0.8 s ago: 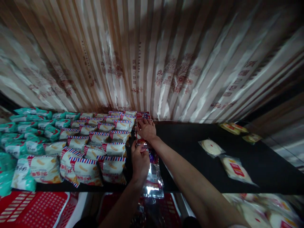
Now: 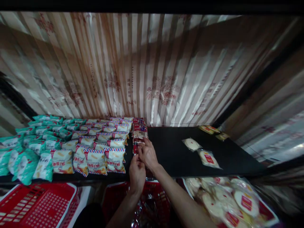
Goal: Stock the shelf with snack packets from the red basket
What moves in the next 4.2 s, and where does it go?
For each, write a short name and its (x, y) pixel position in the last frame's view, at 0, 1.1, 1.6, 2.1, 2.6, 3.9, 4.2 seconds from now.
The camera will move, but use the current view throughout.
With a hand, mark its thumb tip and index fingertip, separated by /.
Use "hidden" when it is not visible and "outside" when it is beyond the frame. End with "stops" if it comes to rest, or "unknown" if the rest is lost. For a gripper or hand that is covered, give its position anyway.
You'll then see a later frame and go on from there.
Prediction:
red and silver snack packet: hidden hidden outside outside outside (157, 204) (156, 192)
right hand: (140, 147)/(138, 145) outside outside/(145, 218) outside/(136, 220) outside/(131, 222) (165, 190)/(156, 187) (161, 178)/(156, 175)

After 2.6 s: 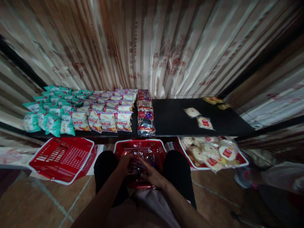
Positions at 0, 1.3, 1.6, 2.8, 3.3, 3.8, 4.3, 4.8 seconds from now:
red and silver snack packet: (136, 168) (160, 147) (160, 140) (147, 104) (146, 104) (145, 104) (145, 104) (146, 101)
left hand: (135, 158)/(134, 159) (155, 154)/(154, 155) (153, 147)/(154, 149) (144, 119)/(144, 113) (143, 118)/(143, 113) (143, 119)/(143, 115) (145, 120)/(143, 115) (150, 107)/(148, 103)
right hand: (139, 176)/(138, 160) (165, 138)/(158, 139) (163, 131)/(159, 132) (153, 107)/(151, 104) (151, 106)/(150, 104) (149, 106)/(149, 103) (143, 106)/(144, 101) (146, 108)/(145, 103)

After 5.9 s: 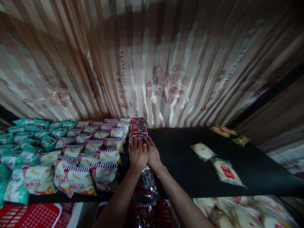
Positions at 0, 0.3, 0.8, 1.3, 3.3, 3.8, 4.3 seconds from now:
red and silver snack packet: (139, 137) (138, 137) (138, 137) (138, 144) stops
left hand: (143, 145)/(140, 140) (141, 145)/(140, 140) (144, 145)/(141, 140) (160, 197)/(163, 182) outside outside outside
right hand: (144, 145)/(143, 138) (143, 145)/(142, 138) (146, 145)/(147, 138) (161, 189)/(157, 174) unknown

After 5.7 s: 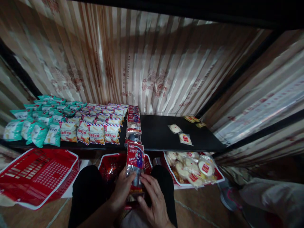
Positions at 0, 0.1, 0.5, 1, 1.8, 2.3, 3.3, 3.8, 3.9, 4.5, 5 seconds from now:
red and silver snack packet: (135, 166) (137, 165) (141, 166) (140, 147) (135, 132) (134, 134) (134, 131) (134, 124) stops
left hand: (138, 171)/(136, 168) (138, 170)/(137, 168) (142, 164)/(142, 165) (137, 152)/(136, 149) (132, 137)/(130, 133) (131, 137)/(129, 134) (130, 141)/(131, 135) (133, 120)/(135, 120) (132, 120)/(133, 120) (135, 126)/(136, 123) (137, 127)/(136, 123)
right hand: (139, 195)/(140, 178) (146, 182)/(146, 171) (147, 161)/(146, 164) (145, 142)/(145, 142) (140, 127)/(141, 128) (140, 129)/(142, 127) (129, 128)/(131, 123) (131, 130)/(133, 122) (131, 130)/(133, 122) (137, 127)/(136, 123) (139, 126)/(138, 122)

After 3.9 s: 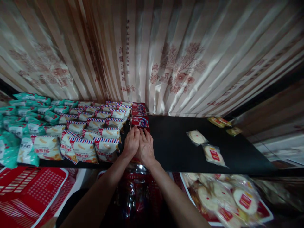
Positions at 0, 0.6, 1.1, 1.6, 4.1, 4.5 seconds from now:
red and silver snack packet: hidden hidden hidden hidden (127, 216) outside
left hand: (136, 130)/(138, 127) (140, 139)/(142, 132) (142, 140)/(142, 133) (148, 153)/(148, 144) (119, 208)/(122, 202) outside
right hand: (135, 144)/(137, 131) (143, 140)/(142, 132) (146, 138)/(145, 131) (152, 149)/(152, 142) (138, 198)/(135, 204) (144, 225)/outside

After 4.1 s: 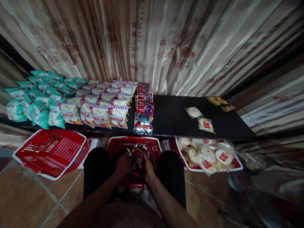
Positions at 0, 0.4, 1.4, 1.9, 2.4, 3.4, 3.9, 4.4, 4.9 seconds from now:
red and silver snack packet: (136, 163) (138, 168) (159, 178) (164, 173) (160, 150) (155, 120) (153, 126) (152, 110) (146, 91)
left hand: (130, 158)/(132, 156) (129, 168)/(134, 169) (155, 182)/(157, 172) (164, 178)/(163, 173) (159, 154)/(159, 152) (150, 129)/(145, 119) (147, 135)/(144, 126) (145, 117)/(144, 109) (146, 97)/(145, 94)
right hand: (144, 154)/(141, 158) (149, 163)/(145, 168) (168, 166)/(165, 155) (173, 154)/(170, 149) (169, 137)/(173, 131) (161, 112)/(160, 109) (158, 117)/(157, 114) (157, 103)/(157, 100) (150, 93)/(149, 92)

